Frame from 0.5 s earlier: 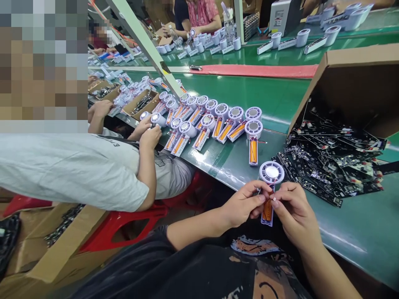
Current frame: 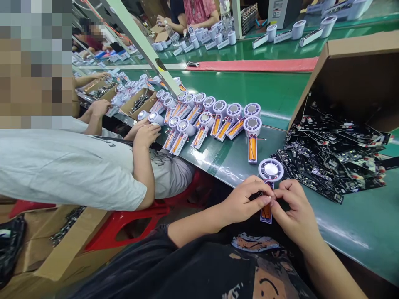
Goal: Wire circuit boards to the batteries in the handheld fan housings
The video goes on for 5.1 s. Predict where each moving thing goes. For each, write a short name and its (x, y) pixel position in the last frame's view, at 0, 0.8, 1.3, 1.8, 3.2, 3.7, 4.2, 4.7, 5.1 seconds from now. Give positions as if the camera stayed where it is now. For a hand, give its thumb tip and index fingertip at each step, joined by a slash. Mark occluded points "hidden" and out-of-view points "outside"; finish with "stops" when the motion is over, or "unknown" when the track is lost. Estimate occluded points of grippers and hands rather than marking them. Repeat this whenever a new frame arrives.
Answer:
narrow black circuit board: (259, 196) (257, 192) (258, 185) (255, 188) (264, 188) (263, 191) (262, 191) (262, 187) (260, 183)
left hand: (270, 199)/(272, 199) (269, 193)/(267, 197) (261, 182)/(261, 181) (273, 191)/(265, 191) (267, 186)/(265, 186) (269, 192)/(265, 193) (269, 189)/(263, 189) (266, 201)/(272, 199) (266, 185)/(263, 178)
right hand: (272, 197)/(271, 202) (273, 194)/(270, 192) (273, 189)/(270, 189) (273, 192)/(270, 190) (271, 188)/(270, 192) (269, 191)/(265, 194) (284, 187)/(279, 186) (273, 179)/(272, 177) (270, 183)/(266, 187)

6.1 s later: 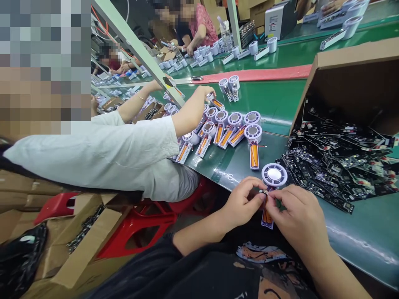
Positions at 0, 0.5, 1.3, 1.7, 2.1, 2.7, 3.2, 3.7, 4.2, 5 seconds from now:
narrow black circuit board: (258, 192) (257, 199) (260, 202) (264, 196) (287, 212) (291, 216) (287, 213) (285, 211) (288, 207) (289, 204)
left hand: (266, 195)/(266, 190) (262, 202)/(271, 196) (268, 204)/(278, 200) (266, 202)/(275, 191) (262, 212)/(272, 189) (267, 196)/(271, 196) (266, 188)/(269, 189) (266, 191)/(266, 187) (268, 186)/(269, 188) (260, 190)/(279, 177)
right hand: (271, 195)/(269, 201) (273, 195)/(270, 198) (275, 197)/(274, 200) (283, 198)/(285, 199) (277, 208)/(274, 219) (285, 212)/(277, 222) (282, 205)/(279, 214) (279, 201)/(278, 216) (282, 197)/(279, 202) (284, 202)/(283, 208)

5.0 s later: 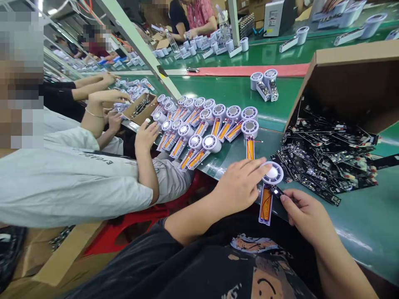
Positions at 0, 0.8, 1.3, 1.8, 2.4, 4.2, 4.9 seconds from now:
lavender fan housing with orange battery: (269, 188) (268, 190) (268, 192) (271, 191) (270, 192) outside outside
narrow black circuit board: (282, 197) (291, 202) (290, 201) (290, 201) (288, 201) outside outside
lavender fan housing with orange battery: (250, 137) (250, 137) (250, 137) (250, 137) (250, 137) (272, 176) (289, 190)
left hand: (255, 184)/(274, 171) (271, 192)/(279, 177) (271, 192)/(279, 177) (277, 198)/(282, 179) (280, 201)/(283, 190) (280, 192)/(293, 192) (277, 203)/(288, 185)
right hand: (278, 195)/(276, 200) (288, 198)/(283, 197) (287, 197)/(283, 197) (287, 195)/(281, 193) (285, 200)/(281, 192) (356, 203)/(369, 184) (336, 205)/(326, 190)

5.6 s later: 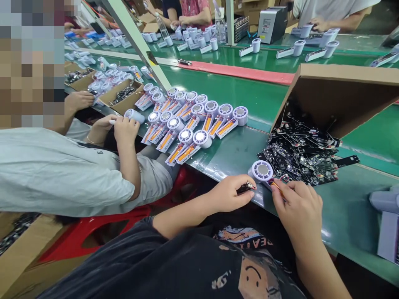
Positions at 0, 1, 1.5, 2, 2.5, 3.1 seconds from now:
lavender fan housing with orange battery: (269, 179) (269, 182) (262, 186) stops
narrow black circuit board: (246, 188) (260, 193) (240, 181) (239, 177) (240, 178) (241, 183)
left hand: (252, 193)/(255, 191) (264, 184)/(263, 186) (250, 184)/(250, 185) (254, 183)/(251, 178) (254, 183)/(252, 183) (252, 184)/(252, 186)
right hand: (274, 186)/(275, 181) (279, 184)/(276, 191) (280, 185)/(285, 185) (255, 184)/(251, 177) (254, 183)/(253, 183) (256, 183)/(253, 184)

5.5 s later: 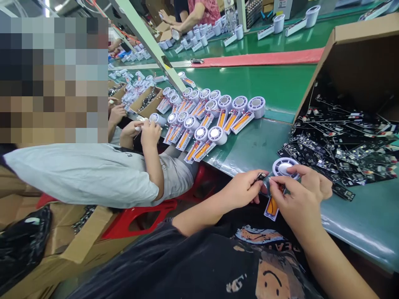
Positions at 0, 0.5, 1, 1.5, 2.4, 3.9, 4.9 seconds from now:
left hand: (262, 184)/(271, 177) (260, 183)/(265, 175) (260, 184)/(271, 182) (267, 180)/(262, 168) (267, 174)/(270, 173) (274, 187)/(273, 179) (271, 180)/(270, 165)
right hand: (272, 179)/(270, 180) (268, 180)/(268, 184) (267, 180)/(271, 188) (269, 180)/(268, 183) (275, 178)/(274, 178) (287, 198)/(283, 195) (275, 173)/(266, 168)

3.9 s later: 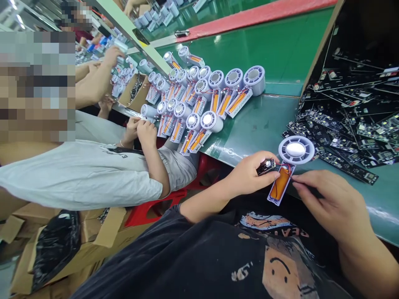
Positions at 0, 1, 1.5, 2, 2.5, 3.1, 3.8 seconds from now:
narrow black circuit board: (266, 167) (266, 159) (261, 166) (262, 164) (261, 165) (266, 165) (273, 166)
left hand: (279, 174)/(278, 165) (275, 167)/(274, 150) (279, 171)/(274, 168) (281, 168)/(274, 168) (279, 171)/(273, 171) (282, 176)/(278, 161) (280, 170)/(279, 161)
right hand: (295, 185)/(290, 183) (280, 159)/(269, 154) (277, 166)/(274, 167) (280, 168)/(280, 168) (279, 170)/(279, 170) (284, 167)/(285, 172) (283, 164)/(284, 172)

